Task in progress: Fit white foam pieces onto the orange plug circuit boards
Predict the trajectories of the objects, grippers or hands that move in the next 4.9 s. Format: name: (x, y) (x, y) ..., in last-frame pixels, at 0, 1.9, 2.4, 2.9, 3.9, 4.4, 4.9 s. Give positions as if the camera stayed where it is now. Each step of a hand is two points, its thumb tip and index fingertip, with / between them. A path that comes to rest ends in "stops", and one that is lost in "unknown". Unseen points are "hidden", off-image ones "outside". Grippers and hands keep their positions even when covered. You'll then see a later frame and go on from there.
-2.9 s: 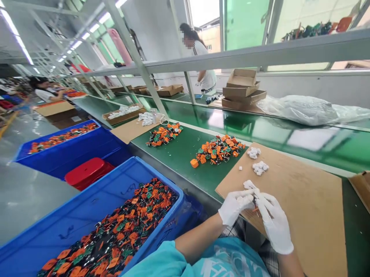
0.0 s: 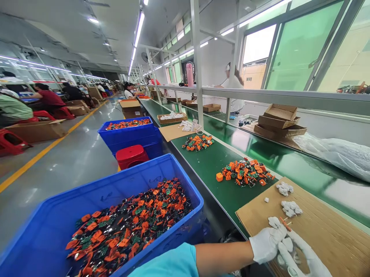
orange plug with wired green circuit board: hidden (295, 229) (285, 233) (281, 233) (268, 233) (269, 235) (280, 230)

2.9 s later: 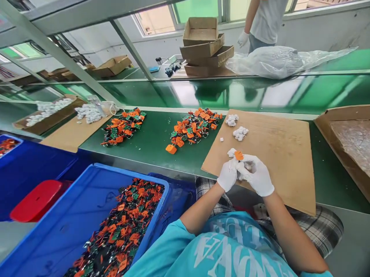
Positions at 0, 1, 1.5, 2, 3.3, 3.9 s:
orange plug with wired green circuit board: (239, 156) (229, 165) (231, 163) (236, 156) (247, 177) (254, 158)
left hand: (238, 158)/(240, 168) (243, 160)/(241, 162) (244, 163)/(240, 162) (238, 159)/(245, 171) (259, 186)/(256, 185) (260, 172)/(252, 182)
right hand: (237, 166)/(238, 158) (242, 167)/(247, 154) (241, 170)/(241, 156) (237, 173)/(238, 164) (252, 191)/(251, 175) (259, 172)/(259, 161)

